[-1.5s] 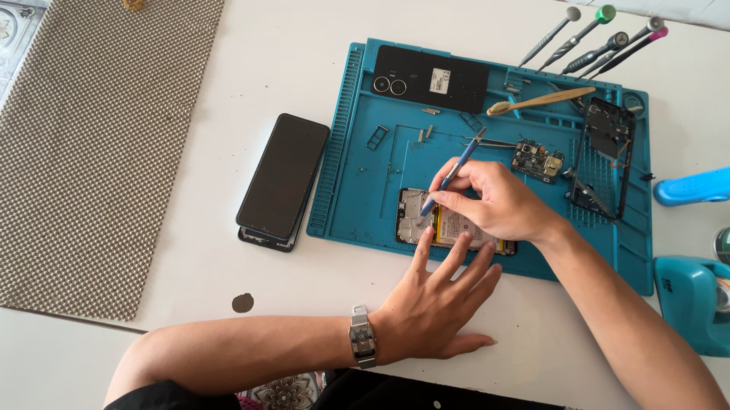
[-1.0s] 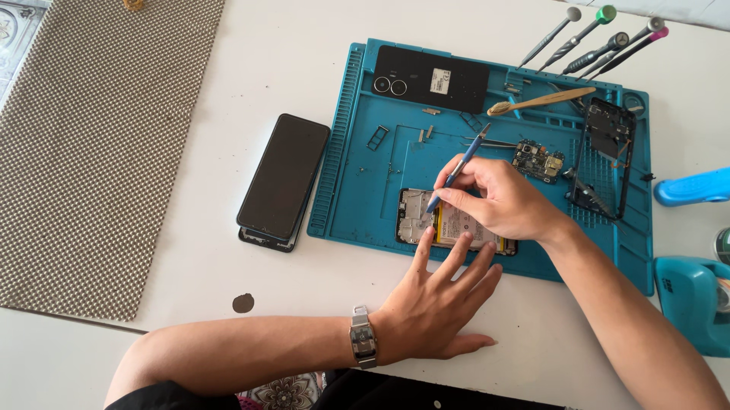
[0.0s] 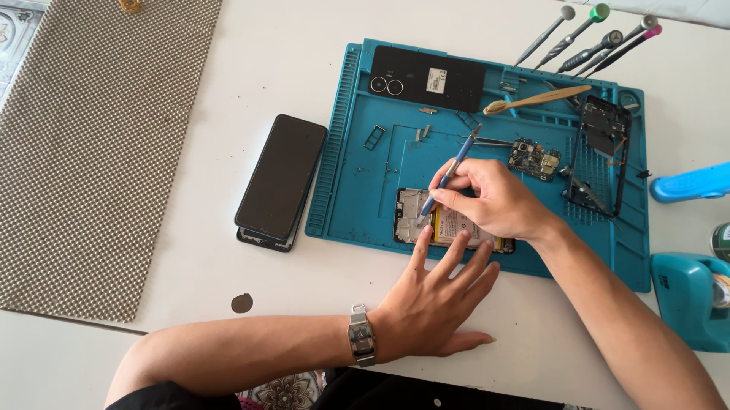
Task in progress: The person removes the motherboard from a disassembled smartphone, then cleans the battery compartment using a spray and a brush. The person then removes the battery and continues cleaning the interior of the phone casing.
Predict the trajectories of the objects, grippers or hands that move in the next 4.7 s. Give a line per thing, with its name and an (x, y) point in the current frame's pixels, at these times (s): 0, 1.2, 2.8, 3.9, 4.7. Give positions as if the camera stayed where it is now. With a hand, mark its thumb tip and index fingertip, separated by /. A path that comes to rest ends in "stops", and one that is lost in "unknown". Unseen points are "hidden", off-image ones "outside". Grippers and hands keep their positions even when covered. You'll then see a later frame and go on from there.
blue craft knife: (449, 174) (532, 149) (504, 203) stops
green spray can: (722, 241) (722, 241) outside (495, 318) (456, 339)
left hand: (488, 342)/(489, 269) (420, 245)/(413, 222) (397, 281)/(417, 174) (398, 280)/(405, 178) (402, 268)/(405, 179)
right hand: (437, 196)/(432, 190) (525, 185)/(547, 195) outside (447, 299)/(440, 212) (424, 316)/(450, 243)

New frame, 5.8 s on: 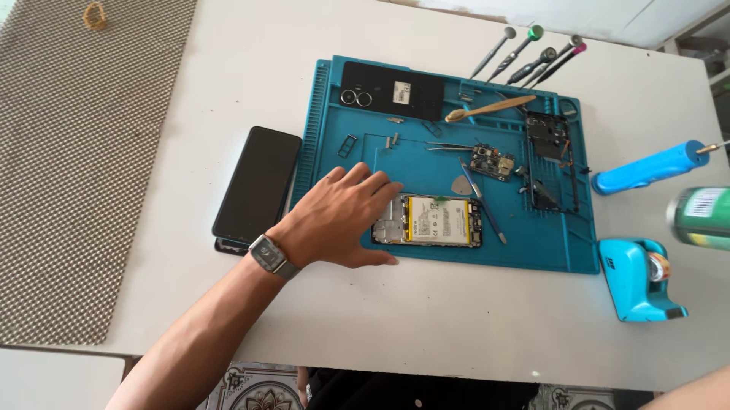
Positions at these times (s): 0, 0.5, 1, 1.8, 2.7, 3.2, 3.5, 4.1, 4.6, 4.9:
green spray can: (704, 218) (714, 214) (689, 216) (671, 221) stops
wooden toothbrush: (490, 108) (490, 108) (490, 108) (482, 95) (424, 230) (418, 199) (416, 208) (442, 194) (420, 213) (434, 236)
open phone chassis with battery: (427, 221) (427, 221) (427, 221) (427, 221) (428, 215) (431, 205) stops
left hand: (393, 264)/(393, 185) (394, 262)/(393, 185) (398, 249)/(385, 180) (384, 249)/(366, 196) (390, 241)/(374, 187) (393, 226)/(383, 174) (395, 229)/(383, 173) (395, 254)/(380, 256) (401, 242)/(386, 202) (401, 236)/(392, 174)
right hand: (678, 225)/(726, 206) (701, 201)/(726, 188) (682, 196)/(690, 178) (475, 103)/(476, 99) (440, 246)/(412, 216) (435, 228)/(422, 184) (432, 238)/(421, 197) (459, 214)/(441, 187) (446, 246)/(422, 196) (451, 271)/(431, 218)

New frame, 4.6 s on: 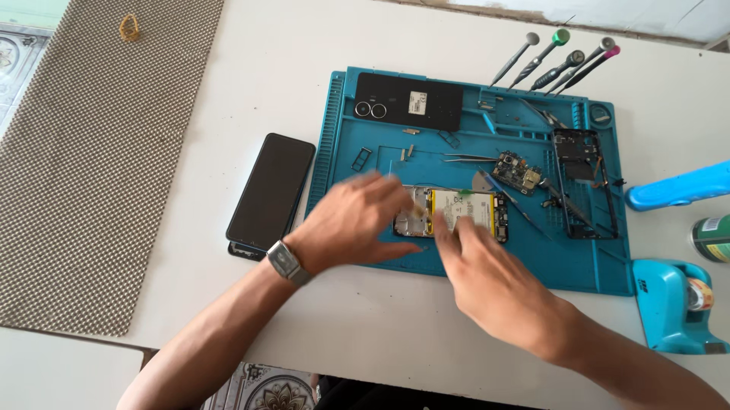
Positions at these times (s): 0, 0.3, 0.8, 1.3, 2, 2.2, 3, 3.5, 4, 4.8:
wooden toothbrush: (433, 224) (449, 247) (432, 245) (402, 275) (411, 252) (407, 282) (415, 239) (408, 265) (406, 268) (411, 242)
left hand: (414, 252)/(400, 212) (415, 245)/(408, 184) (415, 233)/(420, 224) (396, 217)/(423, 173) (398, 251)/(417, 171) (402, 246)/(414, 173) stops
right hand: (460, 258)/(436, 207) (465, 283)/(446, 229) (450, 290)/(430, 241) (396, 302)/(397, 273) (411, 290)/(403, 266) (401, 324)/(399, 295) (412, 284)/(411, 257) (400, 316)/(400, 283) (398, 321)/(398, 288) (410, 286)/(405, 260)

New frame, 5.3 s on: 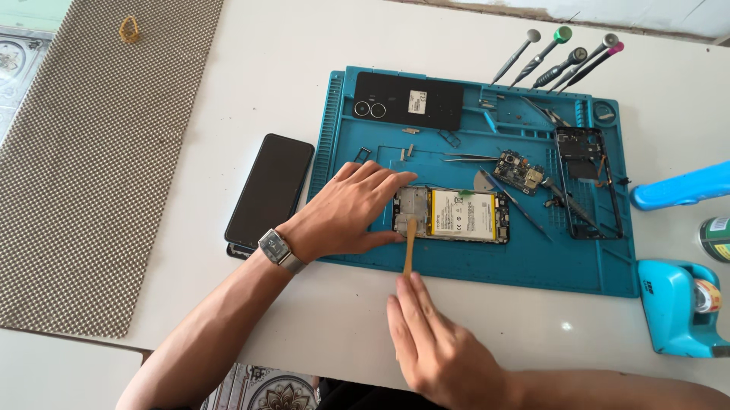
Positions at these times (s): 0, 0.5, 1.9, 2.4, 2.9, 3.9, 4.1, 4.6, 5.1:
wooden toothbrush: (407, 276) (415, 251) (405, 261) (398, 273) (414, 252) (409, 260) (406, 270) (414, 240) (434, 254)
right hand: (409, 326)/(401, 295) (412, 305)/(409, 273) (410, 308)/(400, 280) (403, 325)/(393, 295) (416, 291)/(418, 280) (412, 298)/(411, 286) (411, 313)/(407, 298) (410, 278)/(413, 268) (443, 301)/(445, 284)

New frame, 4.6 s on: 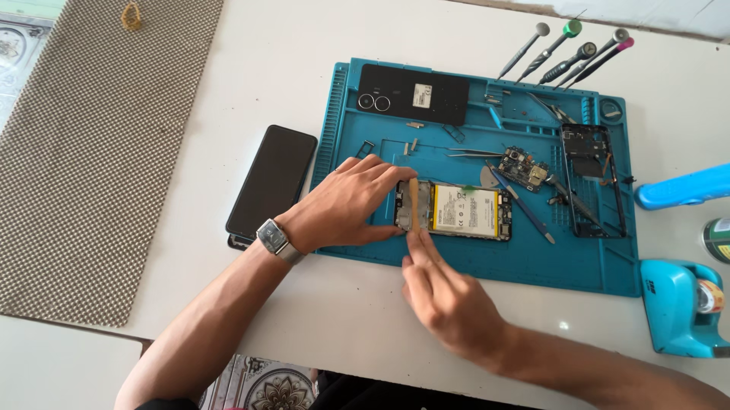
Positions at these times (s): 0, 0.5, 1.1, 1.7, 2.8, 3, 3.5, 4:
wooden toothbrush: (415, 233) (435, 247) (426, 264) (427, 238) (597, 164) (543, 182) (438, 245) (431, 264)
left hand: (400, 235)/(412, 173) (396, 236)/(408, 171) (394, 240)/(407, 172) (396, 237)/(407, 170) (431, 251)/(423, 195) (425, 249)/(417, 204) (410, 253)/(399, 231) (424, 229)/(429, 213)
right hand: (410, 272)/(414, 261) (443, 294)/(446, 276) (429, 314)/(436, 296) (437, 286)/(434, 275) (572, 186)/(580, 158) (546, 189)/(544, 163) (432, 291)/(431, 258) (422, 286)/(418, 253)

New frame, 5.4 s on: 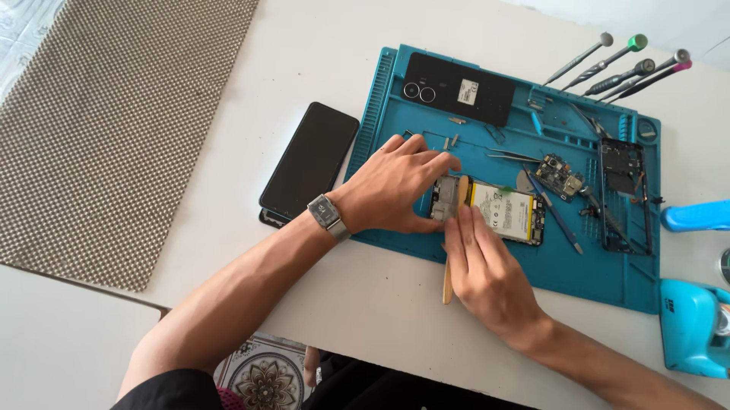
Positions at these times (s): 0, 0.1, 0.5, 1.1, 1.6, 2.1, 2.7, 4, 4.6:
wooden toothbrush: (454, 239) (448, 262) (440, 257) (449, 248) (441, 268) (558, 197) (544, 189) (530, 222) (529, 262)
left hand: (442, 231)/(453, 166) (441, 231)/(452, 167) (438, 230)/(450, 168) (438, 231)/(452, 171) (438, 231)/(452, 173) (443, 227)/(461, 179) (446, 235)/(476, 185) (453, 236)/(450, 185) (444, 240)/(451, 177)
right hand: (454, 247)/(457, 219) (463, 270)/(454, 237) (450, 261)/(449, 229) (444, 251)/(455, 221) (446, 271)/(444, 240) (549, 198)/(532, 187) (535, 192)/(521, 182) (518, 229)/(509, 206) (518, 278)/(507, 250)

